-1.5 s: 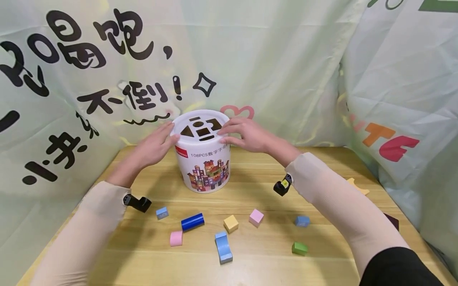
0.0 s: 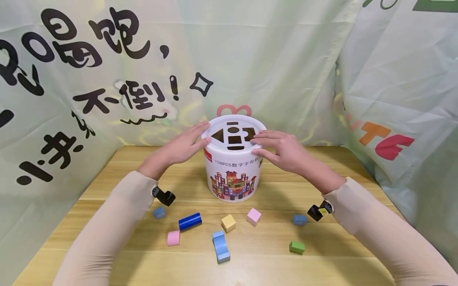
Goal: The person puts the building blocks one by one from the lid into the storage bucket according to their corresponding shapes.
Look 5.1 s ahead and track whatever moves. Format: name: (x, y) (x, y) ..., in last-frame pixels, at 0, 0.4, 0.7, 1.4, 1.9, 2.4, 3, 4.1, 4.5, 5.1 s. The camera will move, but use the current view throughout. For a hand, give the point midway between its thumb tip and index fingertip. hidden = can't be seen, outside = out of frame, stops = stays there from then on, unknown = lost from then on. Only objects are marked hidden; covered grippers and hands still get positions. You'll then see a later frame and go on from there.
white shape-sorter storage bucket: (233, 160) (240, 164) (244, 165) stops
yellow arch block: (354, 187) (354, 187) (354, 187) (354, 187) (354, 187) (354, 187) (354, 187) (349, 186) (347, 186) (343, 186)
left hand: (214, 130) (221, 133) (226, 134) stops
right hand: (256, 148) (265, 152) (270, 155) (274, 158) (292, 154) (329, 156) (349, 170) (355, 185) (351, 185) (348, 186)

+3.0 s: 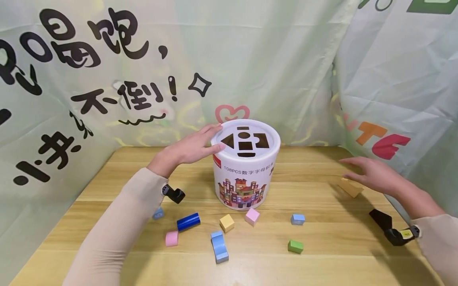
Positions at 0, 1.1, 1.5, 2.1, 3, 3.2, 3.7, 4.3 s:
yellow arch block: (350, 188) (346, 185) (344, 185) (341, 185) (332, 181) (331, 174) (320, 158) (300, 138)
right hand: (347, 170) (353, 185) (348, 184) (345, 186) (332, 177) (330, 171) (318, 157) (300, 136)

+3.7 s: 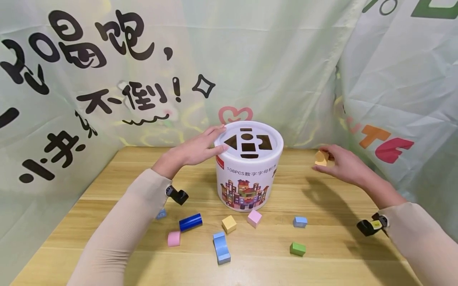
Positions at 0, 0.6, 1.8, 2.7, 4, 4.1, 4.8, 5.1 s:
yellow arch block: (323, 160) (303, 139) (265, 138) (264, 141) hidden hidden hidden hidden
right hand: (321, 159) (303, 138) (264, 138) (263, 141) (296, 153) (298, 156) (306, 198) (306, 209)

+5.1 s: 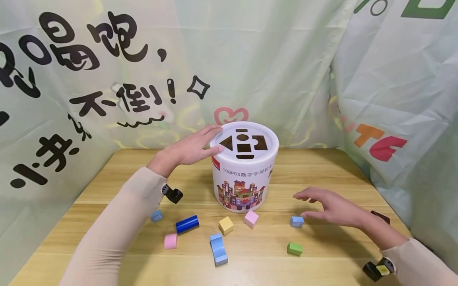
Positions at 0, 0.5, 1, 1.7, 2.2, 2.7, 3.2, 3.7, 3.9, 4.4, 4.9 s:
small light blue rectangular block: (296, 222) (296, 222) (297, 222) (297, 214) (296, 190) (292, 167) (282, 146) (269, 135) (264, 131) (253, 126) (246, 123)
right hand: (302, 208) (301, 221) (299, 225) (299, 213) (298, 190) (295, 168) (285, 144) (270, 133) (266, 129) (254, 124) (247, 122)

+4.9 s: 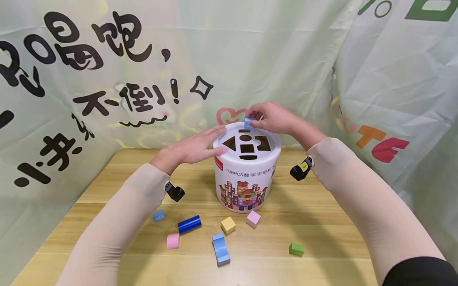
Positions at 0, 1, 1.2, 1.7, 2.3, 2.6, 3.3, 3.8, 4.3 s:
right hand: (250, 122) (246, 127) (247, 126) (259, 129) (268, 140) (275, 147) (302, 162) (336, 176) (366, 192)

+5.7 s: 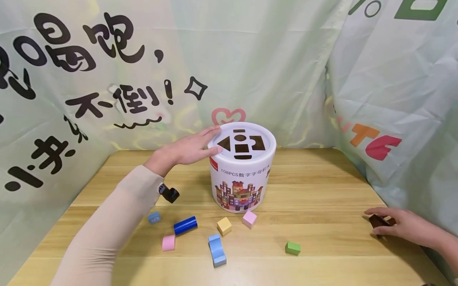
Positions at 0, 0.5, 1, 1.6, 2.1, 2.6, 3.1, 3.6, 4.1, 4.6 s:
dark brown triangular block: (379, 223) (376, 227) (367, 223) (367, 226) (354, 211) (333, 191) (313, 168) (284, 148) (256, 135) (237, 133)
right hand: (375, 222) (378, 228) (373, 220) (367, 226) (359, 212) (339, 192) (318, 169) (288, 146) (258, 133) (239, 130)

